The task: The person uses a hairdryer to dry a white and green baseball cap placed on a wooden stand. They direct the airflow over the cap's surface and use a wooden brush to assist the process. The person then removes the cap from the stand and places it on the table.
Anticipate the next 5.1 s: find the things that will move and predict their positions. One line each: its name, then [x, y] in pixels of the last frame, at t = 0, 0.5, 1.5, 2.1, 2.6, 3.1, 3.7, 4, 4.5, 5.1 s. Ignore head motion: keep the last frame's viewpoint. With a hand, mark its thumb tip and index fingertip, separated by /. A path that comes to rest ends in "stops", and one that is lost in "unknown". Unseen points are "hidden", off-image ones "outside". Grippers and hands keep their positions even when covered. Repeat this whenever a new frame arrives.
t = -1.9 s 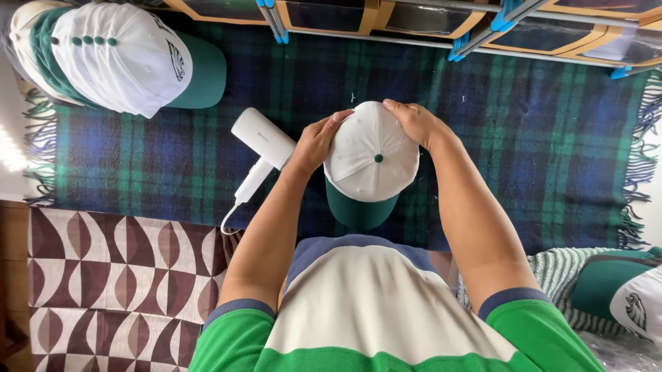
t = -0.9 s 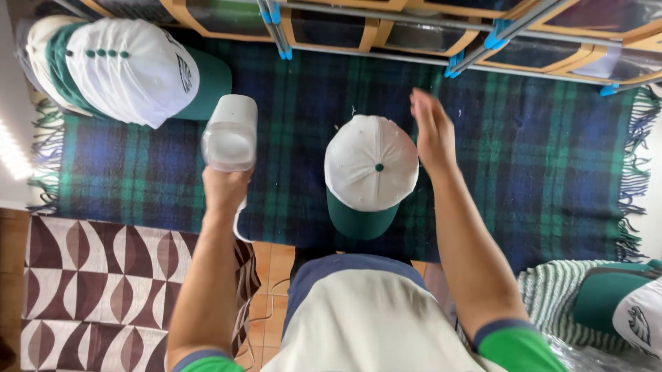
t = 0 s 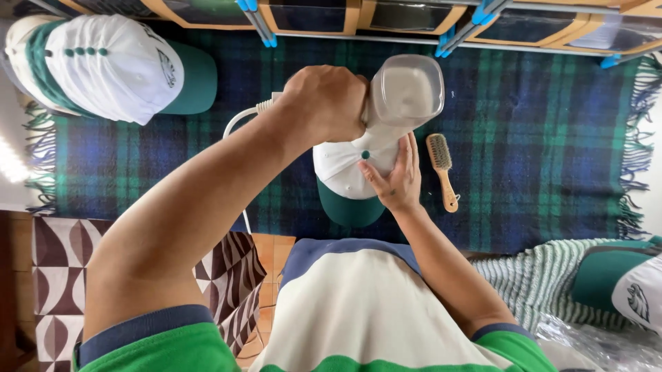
white handheld steamer (hairdryer-like): [393, 103] [397, 105] [364, 111] [414, 106] [383, 96] [310, 73] [342, 55] [373, 47] [354, 102] [321, 119]
left hand: [359, 131]/[353, 109] [358, 130]/[354, 114] [337, 141]/[325, 117] [372, 125]/[370, 113] [363, 132]/[339, 92] [300, 102]/[287, 87] [330, 82]/[318, 72] [354, 66]/[341, 60] [328, 138]/[311, 107] [305, 159]/[287, 125]
right hand: [359, 167]/[404, 129] [358, 167]/[404, 131] [358, 170]/[406, 132] [355, 170]/[404, 133] [357, 170]/[406, 131] [359, 167]/[406, 125] [372, 147]/[395, 123] [390, 139]/[396, 122] [399, 138]/[394, 124] [401, 135]/[394, 120]

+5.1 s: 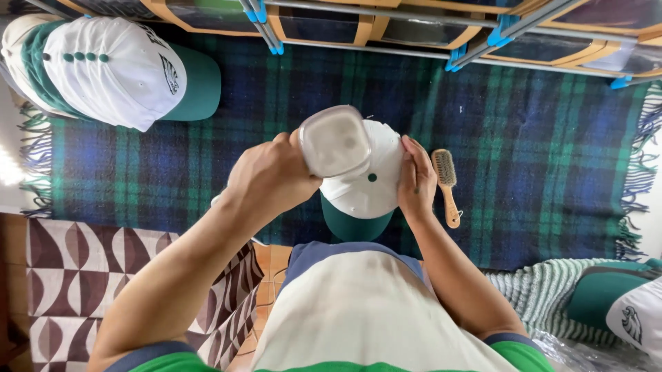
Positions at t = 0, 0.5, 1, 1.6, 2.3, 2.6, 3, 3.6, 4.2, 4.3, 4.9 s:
white handheld steamer (hairdryer-like): [333, 145] [293, 111] [295, 110] [273, 120] [349, 130] [383, 130] [400, 136] [398, 138] [384, 141] [408, 125] [279, 125]
left hand: [315, 183]/[297, 145] [288, 135]/[279, 135] [289, 135]/[288, 140] [277, 150]/[258, 138] [327, 166]/[309, 136] [347, 159]/[342, 125] [348, 151]/[354, 133] [348, 155]/[354, 140] [340, 164]/[337, 141] [365, 148]/[360, 131] [281, 150]/[269, 158]
right hand: [410, 156]/[404, 139] [397, 132]/[389, 123] [399, 132]/[392, 126] [400, 131]/[392, 125] [401, 132]/[394, 127] [412, 131]/[398, 127] [419, 145]/[419, 146] [434, 131]/[401, 130] [437, 133]/[411, 131] [434, 142]/[417, 139] [408, 137]/[396, 127]

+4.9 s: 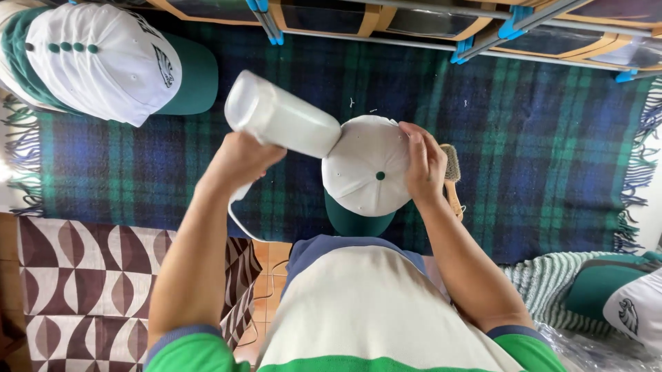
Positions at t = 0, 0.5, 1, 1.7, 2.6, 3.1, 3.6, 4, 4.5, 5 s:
white handheld steamer (hairdryer-like): [281, 121] [328, 163] [317, 176] [282, 184] [281, 175] [281, 140] [286, 137] [292, 119] [298, 127] [382, 128]
left hand: [284, 148]/[272, 155] [319, 194]/[299, 168] [306, 206]/[287, 179] [295, 199]/[296, 209] [287, 191]/[283, 196] [282, 158]/[277, 162] [288, 156]/[284, 159] [288, 143]/[283, 140] [293, 163]/[278, 152] [353, 165]/[334, 138]
right hand: [416, 133]/[402, 123] [383, 125]/[377, 113] [387, 121]/[382, 112] [390, 122]/[385, 114] [390, 124]/[384, 115] [381, 126]/[383, 113] [369, 122]/[365, 120] [374, 116]/[371, 114] [403, 111]/[397, 119] [409, 139]/[404, 130]

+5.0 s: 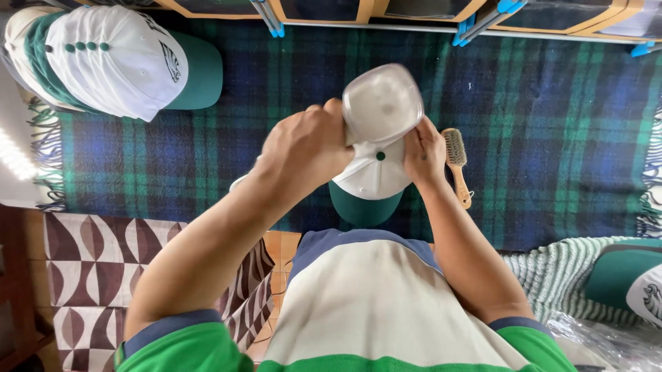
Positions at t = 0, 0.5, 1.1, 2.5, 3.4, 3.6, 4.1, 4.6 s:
white handheld steamer (hairdryer-like): [379, 110] [360, 142] [309, 149] [286, 156] [298, 158] [357, 129] [293, 179] [288, 128]
left hand: [352, 148]/[333, 122] [334, 174]/[313, 150] [306, 174]/[289, 164] [292, 174]/[288, 179] [291, 183]/[278, 179] [334, 162]/[320, 135] [305, 182]/[292, 171] [288, 148]/[285, 146]

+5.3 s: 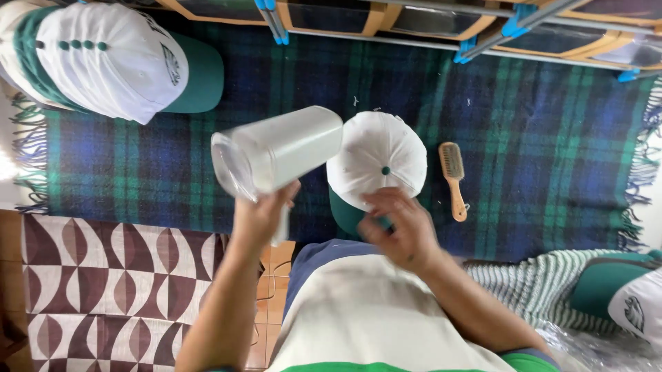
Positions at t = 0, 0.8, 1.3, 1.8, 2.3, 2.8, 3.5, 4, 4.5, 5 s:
white handheld steamer (hairdryer-like): [277, 153] [473, 166] [442, 137] [448, 148] [454, 151] [460, 153] [463, 125] [451, 85] [435, 134] [444, 153]
left hand: [298, 179]/[291, 174] [366, 109]/[376, 115] [373, 112]/[369, 119] [372, 112]/[369, 120] [364, 107]/[362, 124] [374, 167]/[365, 138] [364, 166]/[358, 136] stops
right hand: [361, 221]/[366, 199] [477, 209]/[488, 177] [455, 179]/[475, 167] [467, 190]/[471, 168] [474, 193]/[481, 173] [476, 194]/[492, 185] [462, 167]/[482, 174] [465, 103]/[465, 109] [446, 173]/[466, 181] [457, 197]/[466, 190]

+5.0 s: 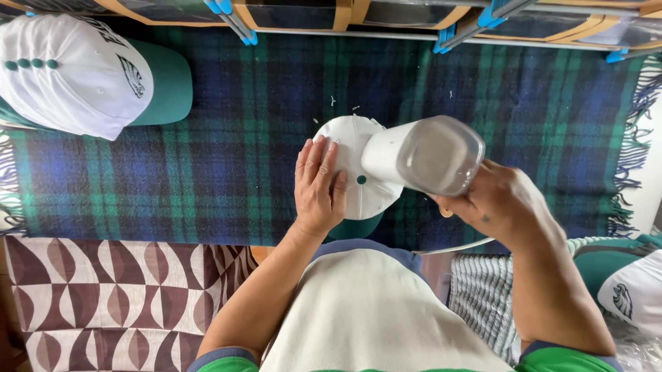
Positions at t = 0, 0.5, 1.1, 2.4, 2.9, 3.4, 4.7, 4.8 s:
white handheld steamer (hairdryer-like): [424, 156] [422, 163] [445, 113] [438, 168] [431, 174] [444, 96] [399, 242] [397, 233]
left hand: [342, 172]/[336, 146] [341, 173]/[334, 146] [342, 164]/[333, 133] [339, 161]/[338, 142] [332, 146]/[334, 122] [324, 138]/[329, 121] [318, 204]/[323, 212] [320, 206]/[326, 215]
right hand: [439, 202]/[448, 193] [440, 208]/[453, 191] [460, 125]/[461, 147] [440, 200]/[459, 196] [434, 212]/[454, 202] [453, 117]/[452, 123] [392, 275]/[412, 294] [393, 272]/[415, 279]

